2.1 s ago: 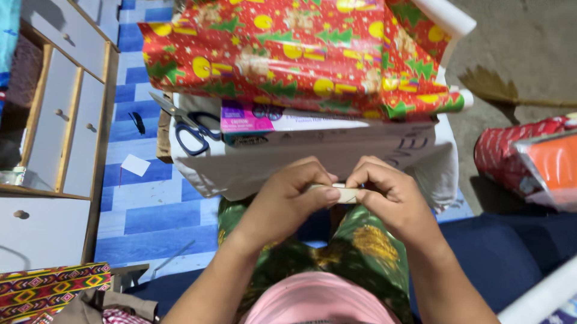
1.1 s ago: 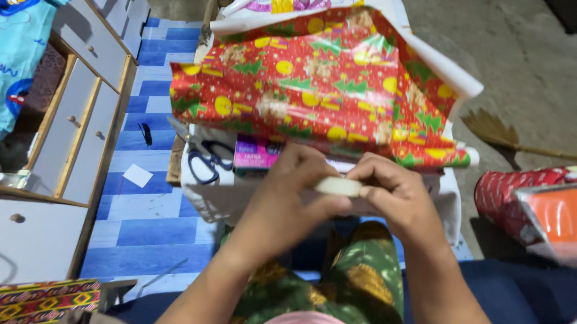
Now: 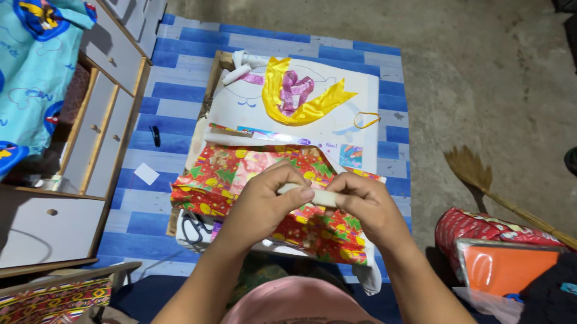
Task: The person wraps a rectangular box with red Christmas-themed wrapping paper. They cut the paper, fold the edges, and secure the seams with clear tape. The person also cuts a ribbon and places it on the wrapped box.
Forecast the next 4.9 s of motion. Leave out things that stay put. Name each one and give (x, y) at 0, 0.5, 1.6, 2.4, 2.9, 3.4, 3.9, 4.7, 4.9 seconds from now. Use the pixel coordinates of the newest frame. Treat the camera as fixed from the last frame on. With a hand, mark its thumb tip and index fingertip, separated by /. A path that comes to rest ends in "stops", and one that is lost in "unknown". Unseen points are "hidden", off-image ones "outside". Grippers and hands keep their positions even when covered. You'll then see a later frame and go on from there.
roll of clear tape: (316, 196) (291, 188) (283, 200) (271, 178) (277, 178) (280, 184) (276, 188) stops
left hand: (312, 193)/(304, 196) (287, 186)/(281, 185) (280, 197)/(273, 195) (277, 198)/(282, 193) (286, 200)/(283, 195) (281, 197)/(283, 192) (274, 204)/(279, 202) (274, 200)/(282, 200) (274, 200)/(283, 198)
right hand: (339, 199)/(329, 199) (314, 191)/(304, 196) (309, 206)/(298, 209) (284, 193)/(290, 186) (288, 196)/(291, 190) (296, 196)/(295, 190) (287, 200)/(289, 196) (285, 199)/(285, 193) (290, 196)/(288, 190)

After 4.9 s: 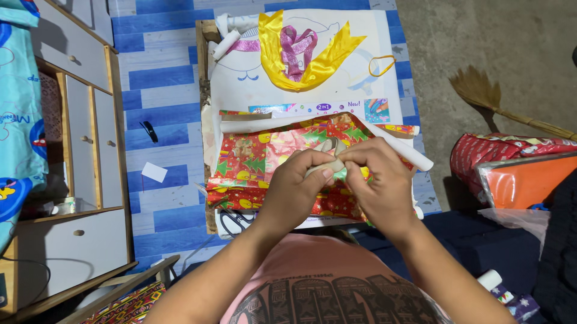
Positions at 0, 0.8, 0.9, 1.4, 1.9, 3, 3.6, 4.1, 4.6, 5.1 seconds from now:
roll of clear tape: (329, 160) (322, 154) (317, 149) (319, 155) (319, 156) (322, 163) (305, 144) (303, 148) (325, 168) (320, 176)
left hand: (329, 171)/(335, 166) (324, 168)/(326, 160) (324, 169)/(328, 160) (320, 167)/(324, 162) (320, 167)/(323, 160) (322, 178)/(326, 171) (310, 153)/(310, 150) (307, 156)/(311, 155) (318, 170)/(319, 167) (299, 136)/(307, 149)
right hand: (347, 163)/(345, 157) (338, 165)/(341, 158) (338, 164)/(341, 159) (336, 168)/(337, 160) (332, 170)/(337, 160) (336, 171)/(340, 167) (322, 152)/(326, 147) (317, 152)/(327, 147) (343, 166)/(326, 152) (334, 164)/(338, 158)

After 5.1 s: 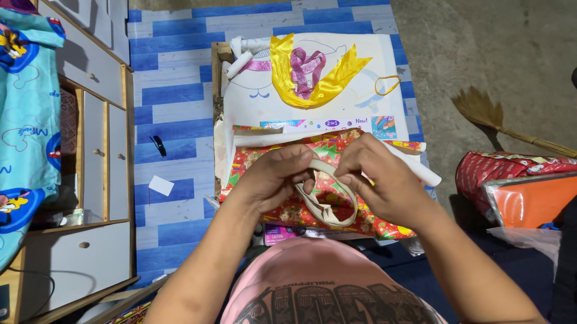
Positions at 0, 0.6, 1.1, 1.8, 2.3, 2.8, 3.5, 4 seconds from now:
roll of clear tape: (326, 193) (325, 184) (342, 199) (361, 230) (358, 216) (369, 199) (364, 197) (360, 195)
blue-handled scissors: hidden hidden (265, 230) (217, 251) (327, 188) (336, 168) (341, 167) (314, 207)
left hand: (306, 153)/(314, 166) (304, 157)/(319, 174) (259, 220)/(252, 222) (215, 247)/(199, 238) (335, 197)/(321, 184) (344, 176)/(333, 164) (349, 176)/(330, 155) (295, 221)/(305, 196)
right hand: (341, 181)/(345, 175) (350, 169)/(364, 157) (337, 174)/(343, 169) (361, 194)/(362, 188) (349, 185)/(348, 177) (363, 162)/(368, 136) (363, 160)/(363, 160) (360, 154)/(360, 155)

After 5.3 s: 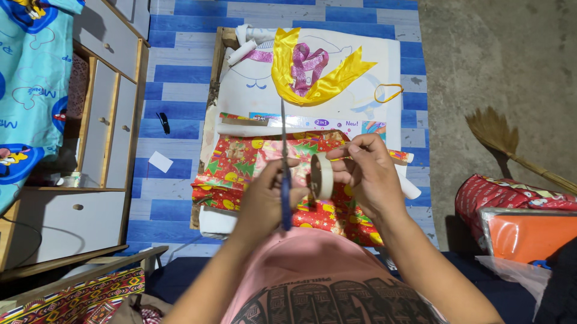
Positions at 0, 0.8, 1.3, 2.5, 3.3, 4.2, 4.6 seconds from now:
roll of clear tape: (321, 176) (317, 175) (330, 184) (330, 224) (338, 234) (342, 241) (344, 242)
blue-handled scissors: (286, 171) (308, 170) (318, 192) (264, 211) (271, 208) (277, 220) (277, 219)
left hand: (307, 195)/(298, 164) (321, 186)/(311, 153) (336, 213)/(330, 170) (256, 230)/(274, 209) (255, 224)/(290, 211) (259, 234)/(294, 215) (266, 237)/(290, 220)
right hand: (354, 146)/(352, 146) (323, 175)/(335, 140) (341, 158)/(353, 132) (336, 171)/(341, 136) (328, 177)/(329, 138) (337, 183)/(346, 142) (337, 185)/(348, 141)

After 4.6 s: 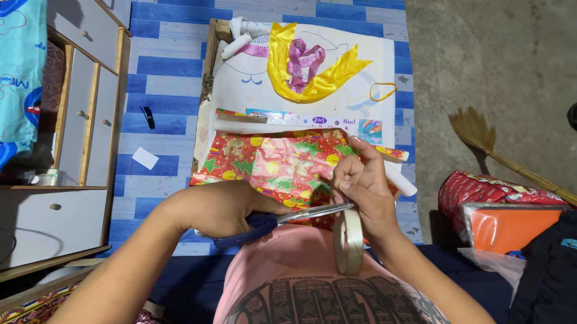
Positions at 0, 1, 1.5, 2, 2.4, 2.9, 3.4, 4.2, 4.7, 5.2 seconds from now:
roll of clear tape: (348, 240) (366, 220) (371, 152) (375, 100) stops
blue-handled scissors: (282, 220) (265, 198) (234, 87) (227, 100) stops
red Christmas wrapping paper sheet: (296, 178) (296, 178) (296, 178) (296, 178) (296, 178) (308, 183) (299, 181) stops
left hand: (269, 237)/(292, 219) (255, 216)/(288, 188) (228, 97)/(226, 86) (296, 102)/(296, 90) (305, 121)/(301, 119) (280, 122)/(273, 110) (276, 128)/(286, 113) (279, 117)/(285, 103) (275, 116)/(282, 100) (269, 115)/(276, 97)
right hand: (341, 183)/(351, 139) (369, 161)/(392, 120) (382, 71)/(405, 49) (342, 109)/(353, 81) (340, 125)/(339, 95) (317, 154)/(322, 110) (318, 137)/(318, 111) (322, 137)/(318, 112) (369, 154)/(360, 134) (305, 152)/(307, 120)

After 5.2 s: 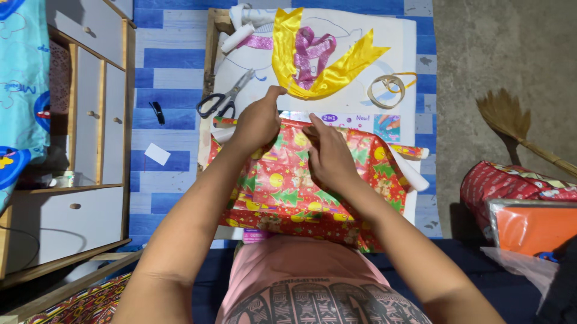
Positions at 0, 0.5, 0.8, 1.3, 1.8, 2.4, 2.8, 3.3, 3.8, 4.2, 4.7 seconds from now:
red Christmas wrapping paper sheet: (308, 180) (308, 183) (307, 184) (300, 180) (307, 172) (328, 136) (350, 120) (344, 177) (333, 171) (335, 165) (335, 159)
left hand: (275, 112)/(282, 92) (276, 124)/(281, 105) (258, 128)/(268, 104) (236, 111)/(222, 68) (293, 239)/(300, 212) (313, 194)/(325, 154) (302, 154)/(282, 113) (188, 144)/(126, 119) (291, 186)/(298, 166) (308, 194)/(309, 164) (304, 191)/(292, 157)
right hand: (312, 150)/(313, 117) (312, 141)/(313, 108) (312, 143)/(311, 109) (329, 146)/(338, 98) (343, 138)/(337, 98) (365, 96)/(363, 63) (404, 79)/(404, 37) (328, 233)/(316, 192) (318, 218)/(332, 187) (320, 213)/(343, 184) (331, 211)/(338, 181)

